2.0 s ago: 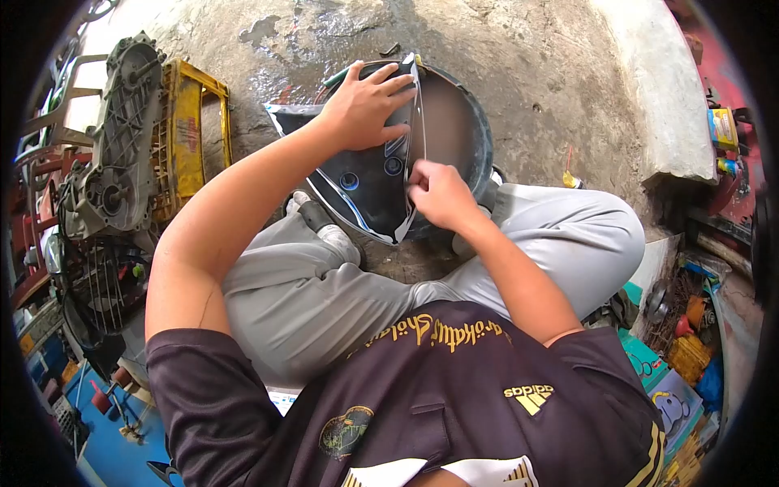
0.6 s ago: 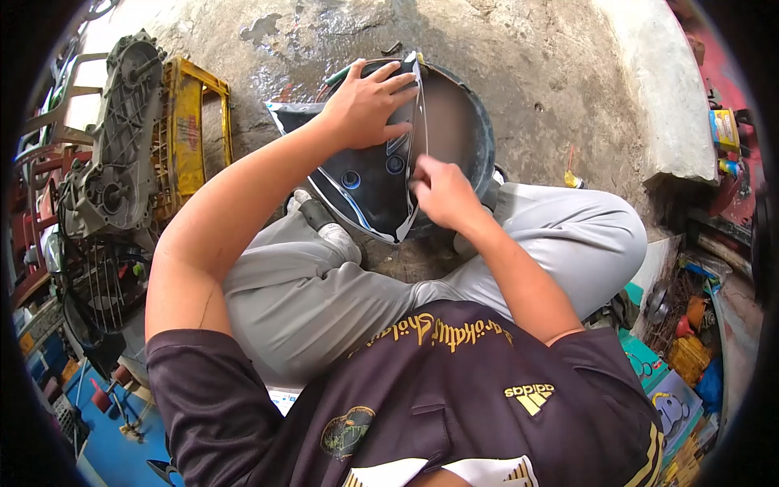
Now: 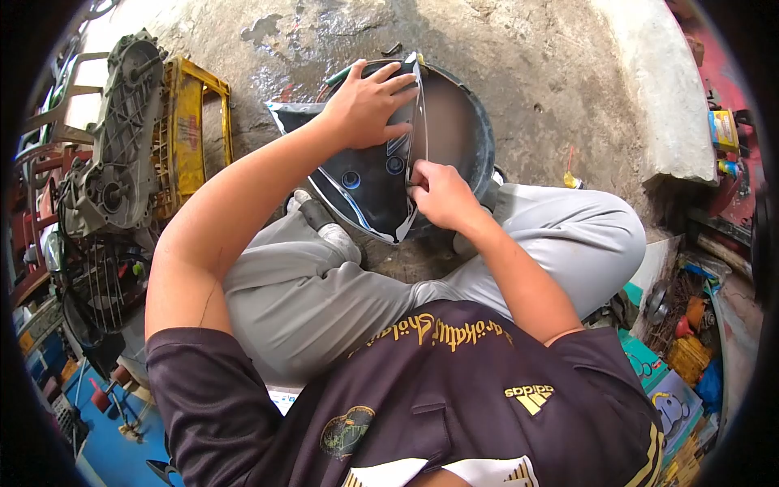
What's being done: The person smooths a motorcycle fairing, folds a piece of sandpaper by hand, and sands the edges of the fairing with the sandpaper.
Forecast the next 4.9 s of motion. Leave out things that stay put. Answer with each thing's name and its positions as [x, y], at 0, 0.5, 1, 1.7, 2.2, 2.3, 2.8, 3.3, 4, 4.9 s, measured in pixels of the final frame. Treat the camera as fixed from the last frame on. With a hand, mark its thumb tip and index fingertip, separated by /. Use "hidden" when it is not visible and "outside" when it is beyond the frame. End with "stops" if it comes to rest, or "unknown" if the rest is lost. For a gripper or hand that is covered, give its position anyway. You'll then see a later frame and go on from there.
small folded piece of sandpaper: [410, 184] [412, 167] [410, 179] [412, 165] [409, 188] [411, 179] [410, 180] [412, 163] [410, 179] hidden

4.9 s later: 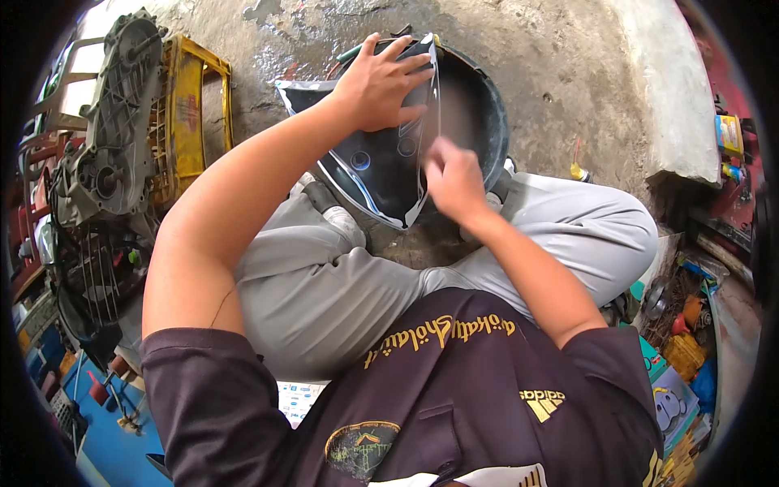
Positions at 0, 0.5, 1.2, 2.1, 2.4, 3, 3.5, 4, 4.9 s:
black motorcycle fairing with blue and white decals: [375, 142] [375, 142] hidden [374, 140] [375, 141] [373, 141] [378, 139] [379, 117] [379, 119]
small folded piece of sandpaper: hidden hidden hidden hidden hidden [479, 62] [482, 43] [431, 36] hidden
right hand: [430, 157]/[432, 157] [429, 148]/[434, 149] [431, 146]/[433, 148] [436, 85]/[440, 85] [436, 70]/[441, 72] [475, 75]/[481, 69] [492, 47]/[485, 38] [435, 33]/[435, 30] [435, 35]/[428, 30]

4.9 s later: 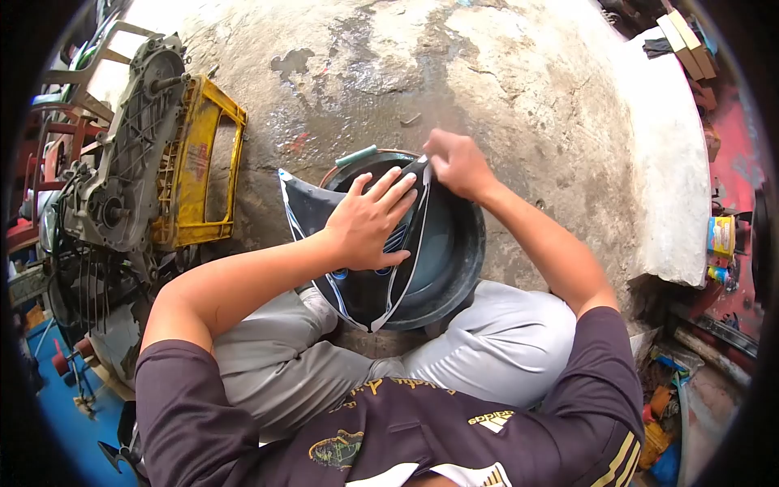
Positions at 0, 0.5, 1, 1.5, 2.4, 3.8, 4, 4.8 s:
small folded piece of sandpaper: hidden hidden [428, 154] [428, 154] [427, 154] [412, 219] [430, 172] [416, 195]
left hand: [403, 253]/[411, 192] [399, 245]/[411, 204] [400, 251]/[405, 219] [381, 262]/[390, 243] [380, 257]/[389, 243] [380, 256]/[392, 244] [379, 256]/[391, 243] [348, 271]/[371, 245]
right hand: [433, 155]/[428, 148] [441, 151]/[438, 146] [432, 152]/[431, 145] [413, 162]/[411, 157] [430, 152]/[429, 146] [420, 218]/[417, 216] [430, 184]/[427, 181] [416, 194]/[414, 189]

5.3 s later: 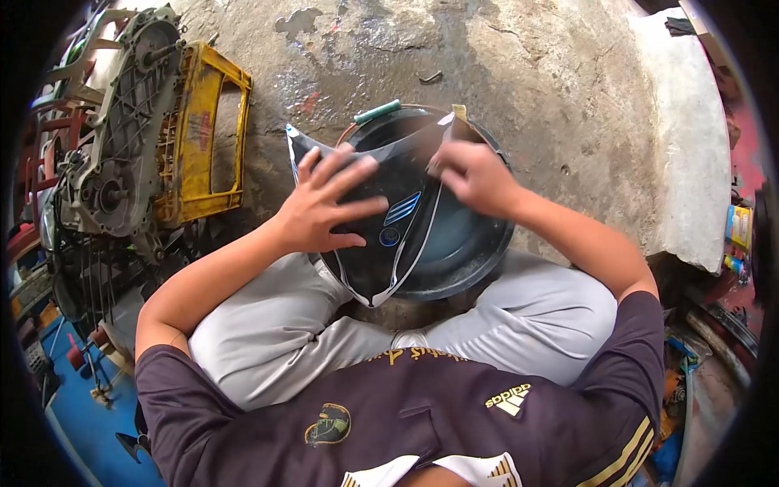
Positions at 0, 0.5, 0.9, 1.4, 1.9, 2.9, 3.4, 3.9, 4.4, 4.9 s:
black motorcycle fairing with blue and white decals: [369, 205] [398, 200] [415, 199] stops
small folded piece of sandpaper: [436, 169] [475, 124] [455, 169] [442, 181] hidden hidden [421, 212] [423, 153] [412, 196] [419, 241]
left hand: [357, 244]/[385, 205] [386, 226]/[412, 160] [395, 216]/[424, 156] [387, 227]/[402, 169] [389, 226]/[396, 159] unknown
right hand: [442, 170]/[439, 165] [468, 129]/[471, 127] [463, 164]/[460, 153] [454, 180]/[447, 171] [452, 166]/[449, 156] [435, 167]/[433, 157] [432, 211]/[428, 206] [430, 157]/[433, 154] [423, 199]/[425, 196] [437, 238]/[430, 231]

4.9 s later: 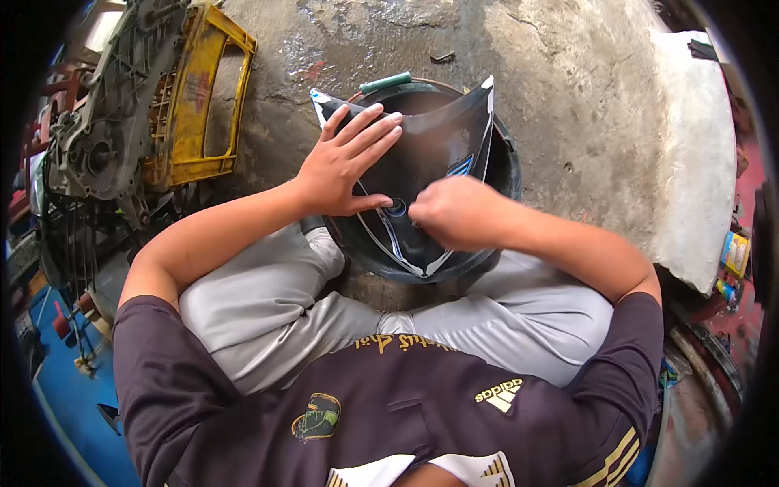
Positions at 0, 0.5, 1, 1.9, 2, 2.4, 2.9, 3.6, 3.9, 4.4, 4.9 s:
black motorcycle fairing with blue and white decals: [415, 178] [420, 178] [423, 181] [419, 191] [420, 190] [418, 189] [417, 190] [415, 185] [414, 180] [417, 194] [427, 207]
small folded piece of sandpaper: [416, 222] [454, 196] [503, 162] [425, 256] [423, 247] hidden hidden hidden [413, 262] [440, 216] hidden
right hand: [436, 220]/[429, 212] [436, 235]/[438, 230] [510, 164]/[511, 157] [435, 257]/[428, 246] [432, 248]/[424, 239] [431, 259]/[424, 255] [444, 239]/[438, 234] [414, 263]/[411, 261] [425, 257]/[419, 256] [440, 219]/[441, 211] [422, 259]/[417, 256]

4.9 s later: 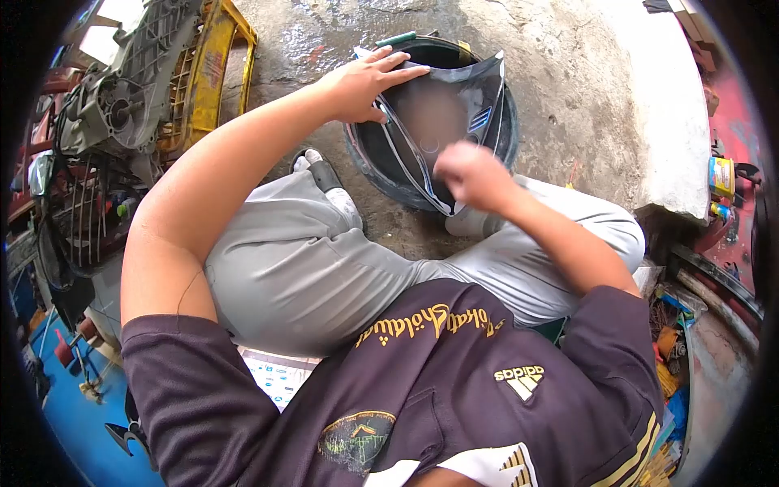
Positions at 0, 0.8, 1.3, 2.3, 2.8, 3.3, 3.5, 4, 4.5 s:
right hand: [448, 175]/[444, 172] [449, 137]/[447, 136] [453, 153]/[453, 148] [446, 164]/[443, 118] [450, 144]/[459, 95] [455, 116]/[467, 74] [454, 112]/[468, 69] [451, 101]/[468, 66] [457, 97]/[467, 69]

